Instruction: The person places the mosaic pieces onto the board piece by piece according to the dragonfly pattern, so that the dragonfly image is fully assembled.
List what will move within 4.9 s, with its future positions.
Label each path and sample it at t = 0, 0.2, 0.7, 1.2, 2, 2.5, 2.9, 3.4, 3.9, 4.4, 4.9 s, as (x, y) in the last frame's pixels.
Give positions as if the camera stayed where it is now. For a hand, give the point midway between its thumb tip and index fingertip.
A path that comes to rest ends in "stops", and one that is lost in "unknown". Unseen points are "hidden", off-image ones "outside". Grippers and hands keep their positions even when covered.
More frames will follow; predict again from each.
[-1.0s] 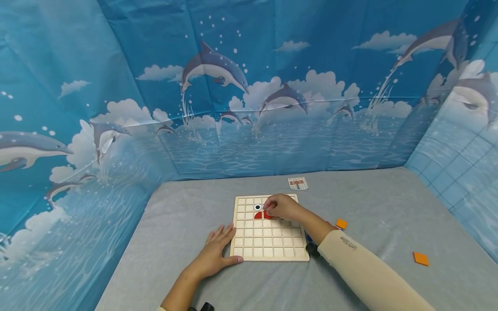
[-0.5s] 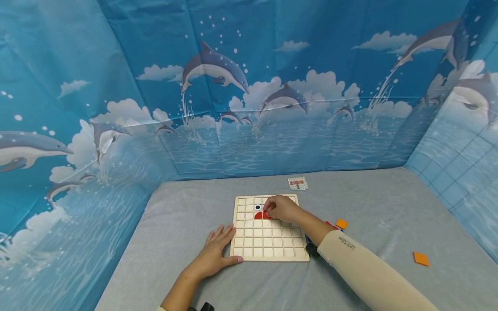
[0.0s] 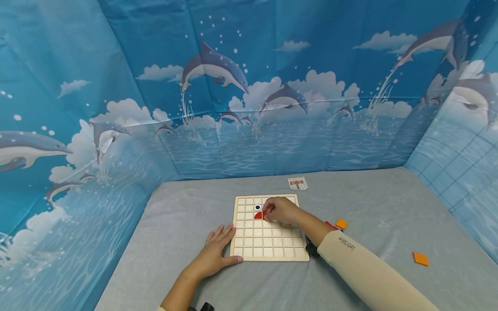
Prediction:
red quarter-circle tile: hidden hidden (312, 219) (312, 219) (312, 219) (312, 219) (312, 219) (312, 219) (312, 218) (312, 218) (303, 213)
right hand: (272, 215) (272, 215) (272, 217) (273, 207) (304, 195) (317, 207) (321, 216) (321, 219) (321, 221) (321, 220) (311, 216)

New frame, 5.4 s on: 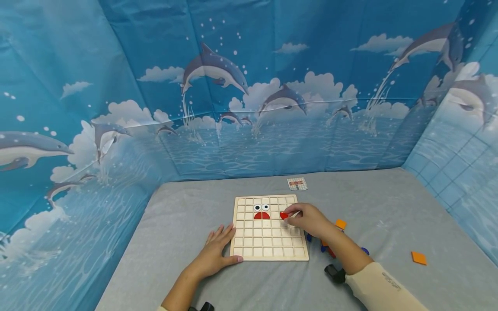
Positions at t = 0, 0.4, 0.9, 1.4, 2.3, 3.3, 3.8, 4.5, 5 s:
red quarter-circle tile: (284, 215) (272, 219) (262, 222) (259, 223) stops
right hand: (292, 217) (280, 220) (271, 224) (267, 226) (266, 224) (272, 214) (297, 202) (327, 213) (338, 222)

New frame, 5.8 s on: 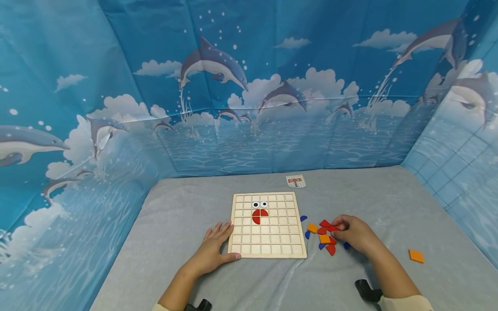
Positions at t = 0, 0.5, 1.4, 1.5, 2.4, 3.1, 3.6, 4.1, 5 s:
red quarter-circle tile: (333, 228) (333, 226) (316, 213) (313, 213) (279, 221) (266, 221) stops
right hand: (340, 230) (340, 228) (321, 215) (317, 215) (288, 218) (275, 219) (275, 219) (274, 220) (279, 208)

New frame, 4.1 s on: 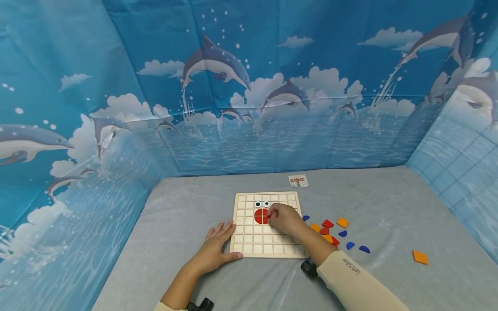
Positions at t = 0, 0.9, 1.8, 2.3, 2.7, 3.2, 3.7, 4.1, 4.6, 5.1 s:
orange square tile: (315, 227) (315, 227) (315, 227) (315, 227) (315, 227) (316, 228) (312, 220) (302, 217) (288, 213) (280, 212)
right hand: (276, 220) (281, 208) (314, 206) (320, 223) (321, 230) (323, 230) (318, 222) (308, 218) (296, 214) (287, 214)

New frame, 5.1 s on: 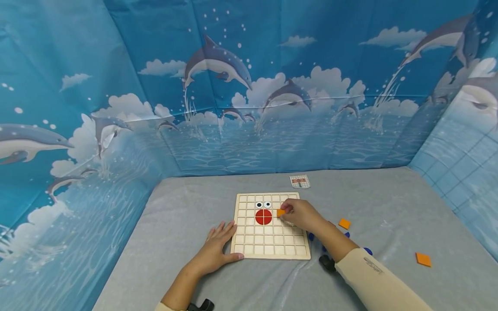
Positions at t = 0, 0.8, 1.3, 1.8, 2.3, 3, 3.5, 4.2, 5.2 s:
orange square tile: (345, 224) (345, 224) (345, 224) (345, 224) (345, 224) (345, 224) (345, 223) (345, 225) (312, 220)
right hand: (289, 215) (285, 214) (286, 212) (299, 200) (323, 199) (347, 217) (350, 222) (353, 225) (319, 221)

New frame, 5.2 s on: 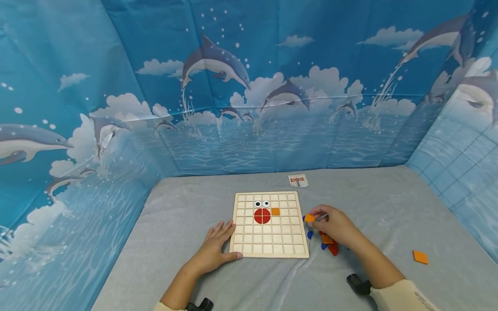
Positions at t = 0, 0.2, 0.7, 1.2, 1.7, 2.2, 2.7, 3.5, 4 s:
orange square tile: (310, 219) (300, 219) (283, 220) (278, 221) stops
right hand: (317, 220) (307, 220) (292, 221) (286, 223) (285, 222) (292, 212) (316, 205) (334, 218) (335, 223)

